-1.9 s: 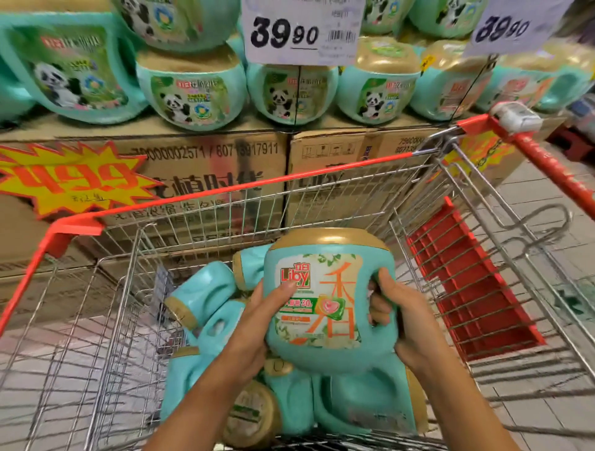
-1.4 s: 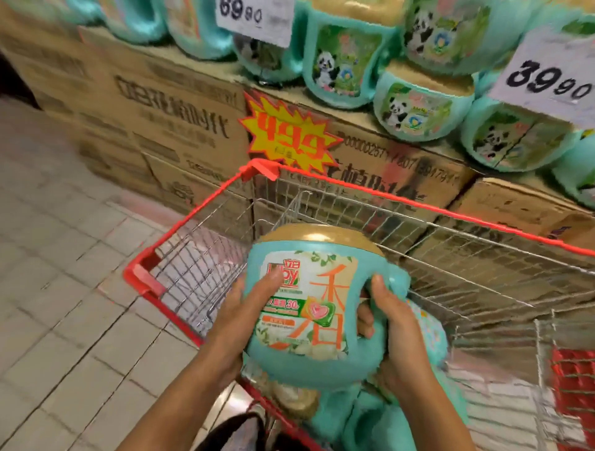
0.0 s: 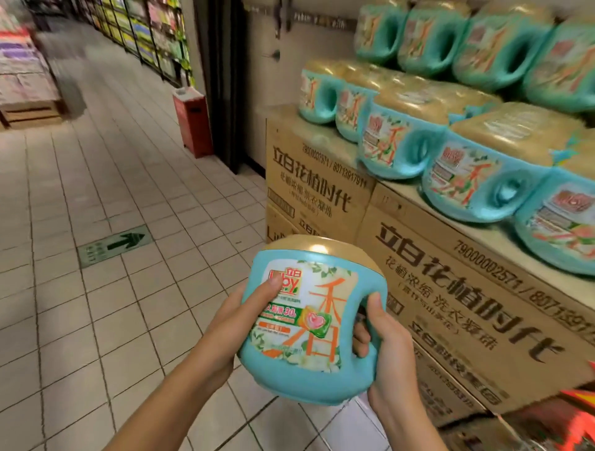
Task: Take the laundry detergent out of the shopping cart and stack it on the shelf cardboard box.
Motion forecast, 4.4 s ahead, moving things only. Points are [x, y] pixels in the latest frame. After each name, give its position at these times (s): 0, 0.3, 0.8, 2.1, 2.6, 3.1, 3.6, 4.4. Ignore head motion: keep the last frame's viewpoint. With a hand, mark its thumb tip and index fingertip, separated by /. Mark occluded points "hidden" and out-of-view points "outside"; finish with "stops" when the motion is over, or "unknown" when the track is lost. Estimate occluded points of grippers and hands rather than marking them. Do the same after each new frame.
teal detergent jug with gold lid: [313, 319] [321, 259] [318, 172] [350, 133] [350, 134] [355, 133] [355, 133] hidden
left hand: [285, 281]/[295, 290] [296, 209]/[296, 220] [296, 136]/[295, 130] [320, 112]/[318, 94] [324, 114]/[315, 100] [309, 140]/[308, 129] [291, 243]/[293, 244] outside
right hand: [368, 295]/[366, 332] [364, 220]/[362, 249] [321, 132]/[329, 142] [367, 146]/[416, 142] [368, 149]/[419, 149] [377, 151]/[410, 154] [290, 315]/[295, 311] outside

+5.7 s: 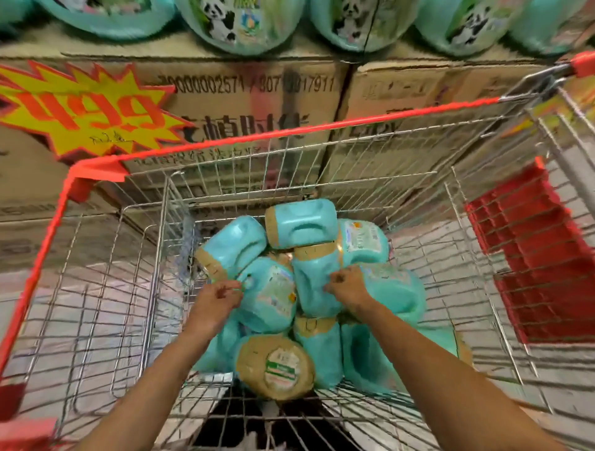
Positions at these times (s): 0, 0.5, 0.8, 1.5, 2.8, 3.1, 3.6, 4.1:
teal detergent jug with gold lid: [317, 277] [317, 281] [318, 292] [279, 308] outside outside outside hidden
left hand: [236, 298]/[238, 293] [237, 316]/[241, 310] [263, 290]/[270, 292] [225, 297]/[236, 274] unknown
right hand: [322, 290]/[330, 286] [312, 269]/[316, 273] [334, 268]/[354, 290] [322, 271]/[316, 297] unknown

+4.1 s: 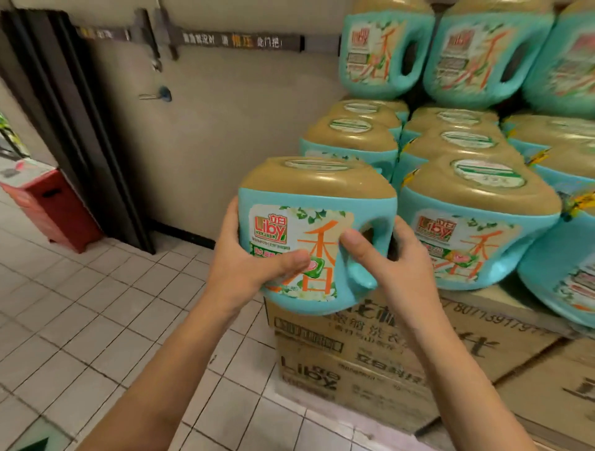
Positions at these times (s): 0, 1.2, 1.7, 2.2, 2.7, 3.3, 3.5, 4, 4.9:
teal detergent jug with gold lid: [317, 234] [331, 195] [329, 195] [322, 198] stops
left hand: [307, 264]/[272, 206] [322, 227]/[285, 169] [323, 223]/[281, 184] [316, 359]/[324, 348] outside unknown
right hand: [351, 234]/[354, 213] [447, 259]/[501, 240] [448, 256]/[496, 240] [488, 445]/[489, 437] outside unknown

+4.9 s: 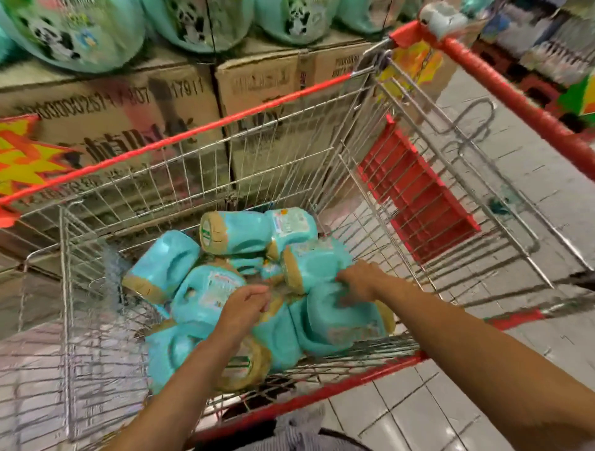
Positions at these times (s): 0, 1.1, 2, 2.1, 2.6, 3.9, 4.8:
teal detergent jug with gold lid: [346, 312] [304, 223] outside outside hidden hidden outside
left hand: [272, 295]/[272, 294] [271, 235]/[274, 233] unknown
right hand: [340, 301]/[340, 282] [355, 206]/[348, 192] outside outside unknown

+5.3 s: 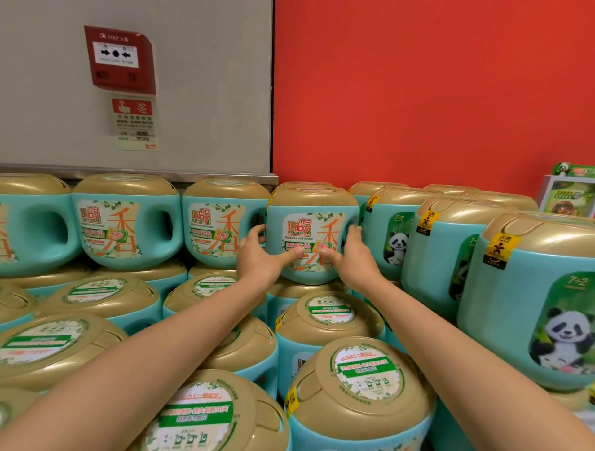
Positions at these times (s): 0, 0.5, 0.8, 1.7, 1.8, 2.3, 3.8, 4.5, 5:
left hand: [302, 248]/[263, 226] [289, 250]/[288, 238] outside unknown
right hand: [318, 247]/[351, 222] [373, 272]/[367, 266] outside unknown

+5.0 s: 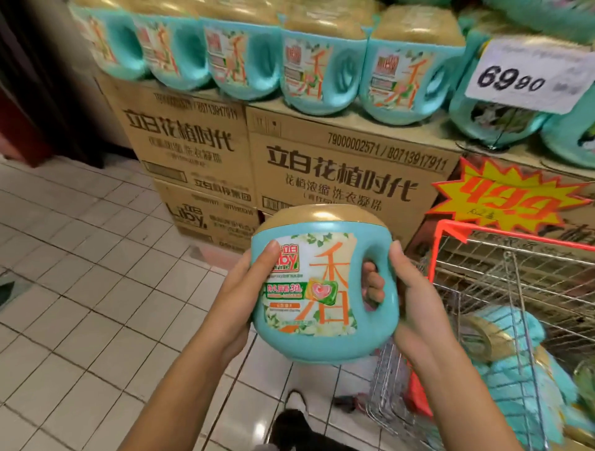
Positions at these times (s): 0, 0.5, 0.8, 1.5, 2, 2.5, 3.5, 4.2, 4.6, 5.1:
teal detergent jug with gold lid: [324, 284] [314, 93] outside outside outside outside outside outside hidden hidden
left hand: [278, 249]/[292, 248] [286, 54]/[285, 51] outside outside outside outside outside [361, 186]/[370, 175] [468, 384]/[493, 386] outside
right hand: [391, 241]/[366, 265] [379, 36]/[357, 53] outside outside outside outside outside [458, 283]/[449, 277] outside outside

